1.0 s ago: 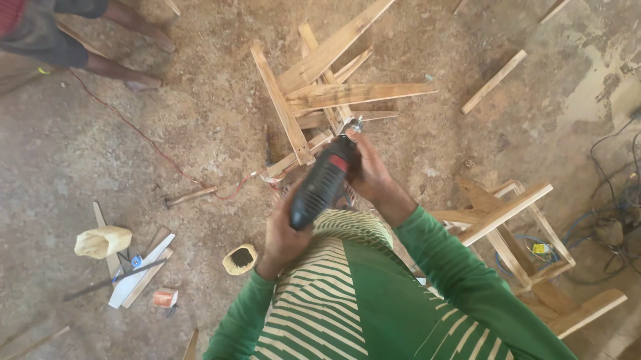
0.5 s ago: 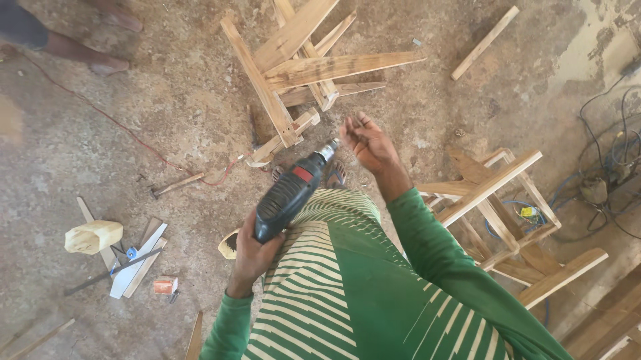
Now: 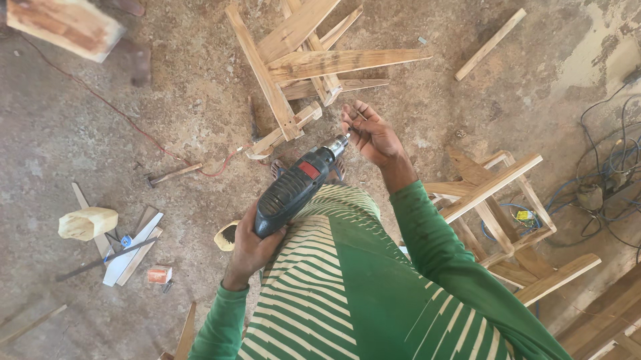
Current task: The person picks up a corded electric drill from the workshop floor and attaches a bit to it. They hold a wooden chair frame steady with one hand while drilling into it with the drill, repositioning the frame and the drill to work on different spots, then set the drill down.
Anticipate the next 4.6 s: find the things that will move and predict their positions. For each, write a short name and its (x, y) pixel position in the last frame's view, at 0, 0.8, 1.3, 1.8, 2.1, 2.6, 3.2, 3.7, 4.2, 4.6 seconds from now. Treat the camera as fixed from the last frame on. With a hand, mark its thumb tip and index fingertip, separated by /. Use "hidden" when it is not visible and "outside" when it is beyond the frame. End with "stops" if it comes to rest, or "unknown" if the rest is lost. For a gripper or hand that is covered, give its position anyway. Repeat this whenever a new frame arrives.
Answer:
black and red corded electric drill: (297, 187) (301, 195) (275, 193) (286, 173) (283, 167) (274, 157) (273, 141) stops
small dark screw: (351, 127) (340, 134) (297, 146) (294, 142) (293, 140) (289, 140) (281, 110) stops
left hand: (280, 228)/(276, 196) (283, 231)/(272, 192) (245, 221)/(229, 180) (270, 193)/(254, 162) (269, 181)/(255, 151) (275, 151)/(250, 129) (279, 150)/(254, 128) stops
right hand: (356, 120)/(356, 104) (343, 126)/(341, 95) (292, 138)/(290, 140) (298, 140)/(287, 141) (294, 139)/(282, 141) (289, 139)/(279, 141) (275, 127)/(272, 136) stops

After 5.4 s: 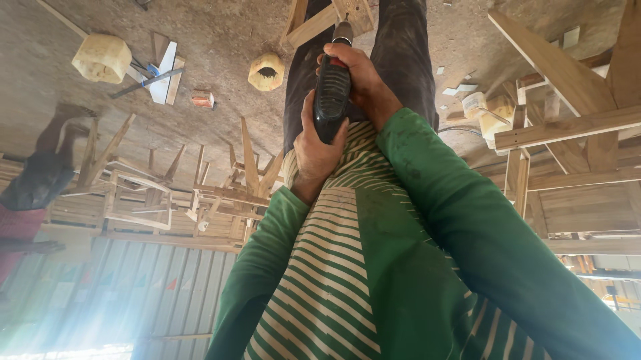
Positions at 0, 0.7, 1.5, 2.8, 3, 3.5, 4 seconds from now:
black and red corded electric drill: (333, 88) (338, 86) (332, 87) (339, 90) (332, 92) (334, 133) (310, 147)
left hand: (347, 123)/(308, 90) (350, 122)/(311, 85) (346, 122)/(311, 87) (333, 141)/(323, 99) (327, 143)/(316, 102) (341, 174)/(314, 146) (321, 172)/(295, 156)
right hand: (331, 46)/(324, 53) (336, 46)/(324, 57) (333, 45)/(324, 53) (341, 56)/(325, 46) (328, 60)/(320, 52) (320, 89)/(321, 100) unknown

